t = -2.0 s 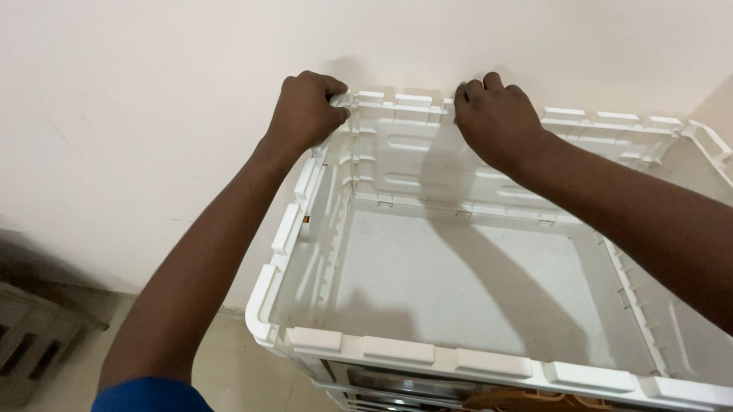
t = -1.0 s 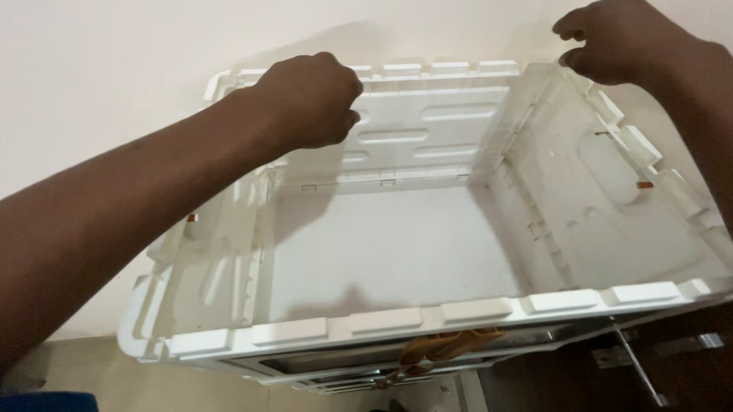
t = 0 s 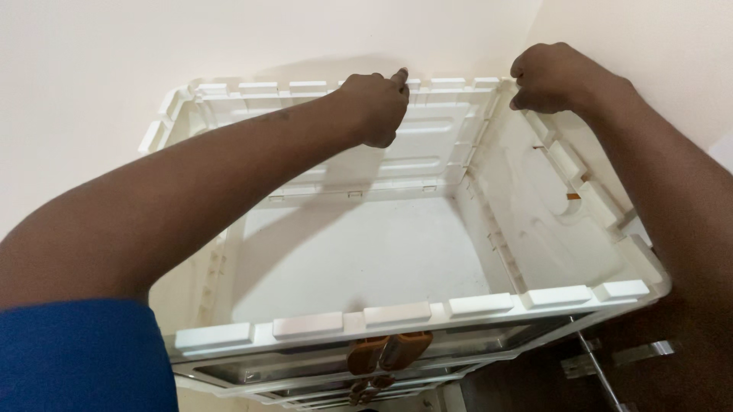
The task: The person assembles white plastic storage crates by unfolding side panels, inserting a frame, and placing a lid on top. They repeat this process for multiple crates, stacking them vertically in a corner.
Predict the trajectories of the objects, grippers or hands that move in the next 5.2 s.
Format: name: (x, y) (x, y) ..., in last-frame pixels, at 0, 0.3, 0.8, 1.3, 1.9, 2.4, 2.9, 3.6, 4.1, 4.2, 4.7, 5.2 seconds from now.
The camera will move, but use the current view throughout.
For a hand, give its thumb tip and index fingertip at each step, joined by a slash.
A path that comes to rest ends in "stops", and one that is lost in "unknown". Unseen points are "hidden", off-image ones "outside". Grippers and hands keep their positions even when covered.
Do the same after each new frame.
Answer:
left hand: (378, 130)/(398, 87) (373, 123)/(396, 89) (378, 126)/(400, 84) (425, 106)/(423, 62) (113, 210)/(65, 134) (90, 347)/(62, 296) (91, 350)/(67, 311) (74, 354)/(64, 311) (71, 351)/(64, 308) (68, 354)/(60, 308) (69, 350)/outside outside/(235, 401)
right hand: (514, 105)/(523, 82) (536, 102)/(529, 95) (541, 105)/(550, 100) (533, 90)/(553, 88) (703, 166)/(692, 154) (687, 293)/(667, 253) (697, 295)/(666, 277) (703, 288)/(670, 266) (698, 284)/(666, 264) (692, 283)/(663, 263) (699, 305)/(721, 246) outside/(578, 358)

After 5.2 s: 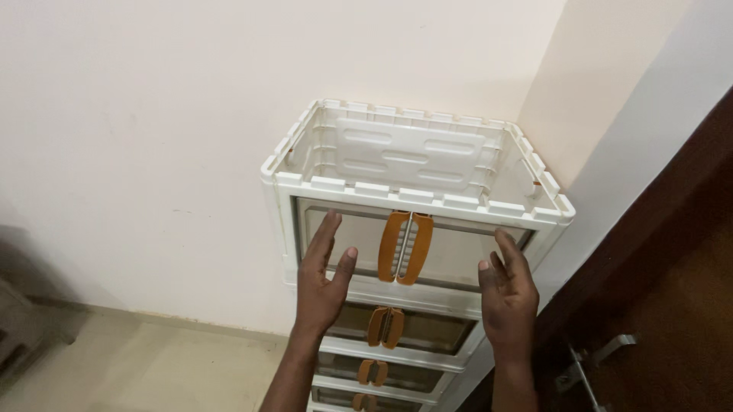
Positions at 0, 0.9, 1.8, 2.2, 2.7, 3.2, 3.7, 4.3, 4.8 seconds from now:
left hand: (353, 249)/(339, 215) (112, 407)/(154, 339) outside/(117, 339) (164, 252)/(225, 215) (224, 205)/(267, 185) (185, 225)/(234, 200) outside/(49, 298) outside unknown
right hand: (483, 261)/(499, 234) (294, 381)/(315, 338) (208, 381)/(242, 330) (265, 290)/(289, 249) (281, 226)/(305, 200) (257, 241)/(282, 216) (119, 308)/(140, 272) outside outside

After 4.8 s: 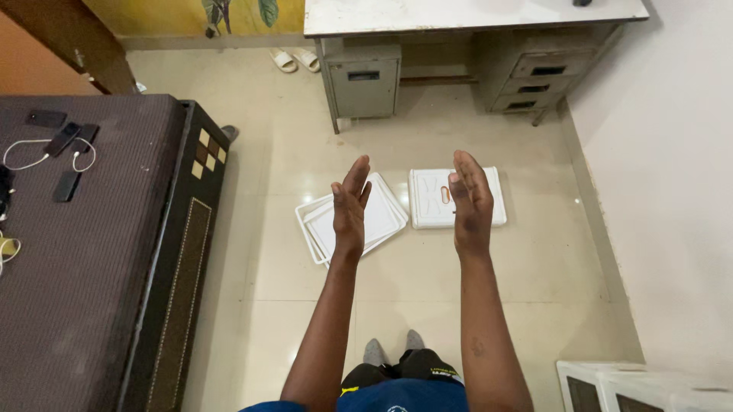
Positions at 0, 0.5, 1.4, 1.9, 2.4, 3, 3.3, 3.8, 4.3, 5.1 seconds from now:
white rectangular plastic rim frame: (348, 219) (348, 219) (347, 219) (349, 221) (346, 222) (351, 225) (353, 221) (380, 177) (485, 118) outside
left hand: (334, 186)/(360, 158) (334, 194)/(345, 180) (344, 250)/(348, 254) (349, 244)/(353, 245) (347, 244)/(351, 248) (352, 248)/(353, 250) (354, 247)/(354, 248) (352, 225)/(348, 224) (413, 195)/(406, 190) (599, 171)/(598, 158)
right hand: (454, 176)/(463, 154) (416, 171)/(421, 158) (380, 236)/(384, 238) (374, 239)/(375, 243) (377, 244)/(377, 247) (371, 238)/(371, 239) (375, 237)/(374, 237) (407, 212)/(407, 209) (511, 192)/(510, 188) outside

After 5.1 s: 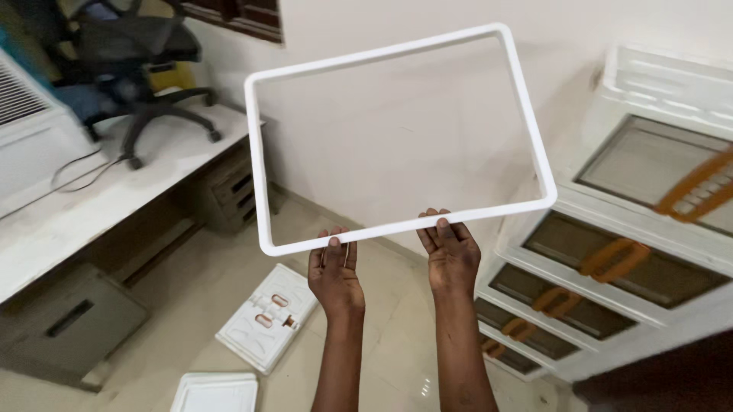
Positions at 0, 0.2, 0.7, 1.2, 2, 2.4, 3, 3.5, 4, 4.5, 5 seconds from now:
white rectangular plastic rim frame: (395, 142) (490, 144) outside outside outside outside outside outside outside outside outside
left hand: (332, 241)/(325, 232) (395, 227)/(390, 217) (578, 170)/(568, 160) (629, 112)/(594, 101) (651, 114)/(607, 91) (648, 115)/(582, 84) (647, 116)/(605, 67) (639, 112)/(599, 70) (619, 100)/(612, 64) (617, 93)/(625, 68) (614, 93)/(625, 72)
right hand: (443, 221)/(444, 214) (522, 236)/(523, 227) outside outside outside outside outside outside outside outside (673, 125)/(698, 113)

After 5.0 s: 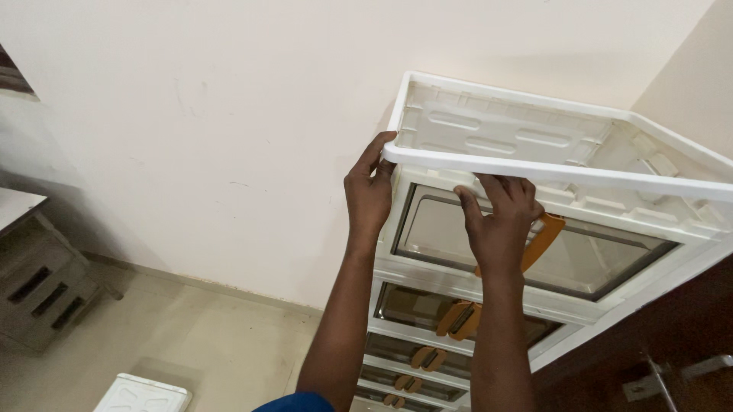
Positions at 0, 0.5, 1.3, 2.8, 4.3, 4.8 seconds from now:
white rectangular plastic rim frame: (555, 136) (552, 141) (536, 136) (553, 130) (542, 136) (542, 145)
left hand: (391, 158)/(394, 133) (392, 159)/(393, 133) (402, 161)/(397, 135) (407, 154)/(388, 135) (413, 176)/(386, 151) (385, 157)/(389, 134)
right hand: (455, 189)/(474, 172) (471, 185)/(477, 179) (595, 195)/(585, 219) (724, 215)/outside (697, 233)/(718, 219) unknown

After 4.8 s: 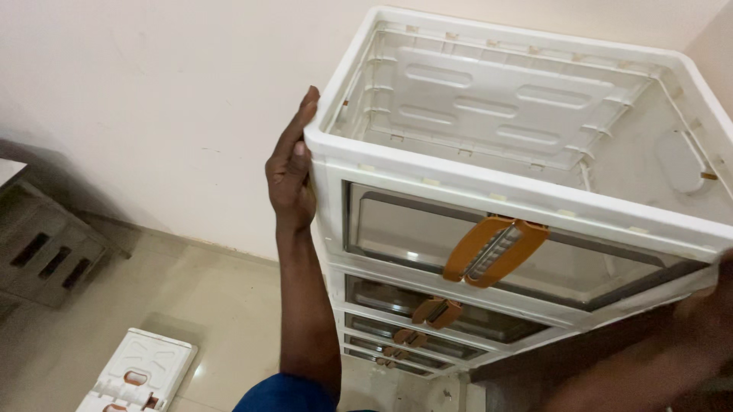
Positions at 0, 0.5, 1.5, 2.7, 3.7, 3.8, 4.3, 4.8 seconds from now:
white rectangular plastic rim frame: (527, 122) (528, 127) (506, 110) (459, 150) (510, 129) (515, 120) (524, 110) (534, 109)
left hand: (303, 143)/(314, 108) (311, 144)/(331, 130) (377, 80)/(361, 57) (528, 55)/(528, 60) (354, 16)/(358, 22) (361, 5)/(373, 13) (439, 167)/(443, 161) (441, 255)/(444, 203)

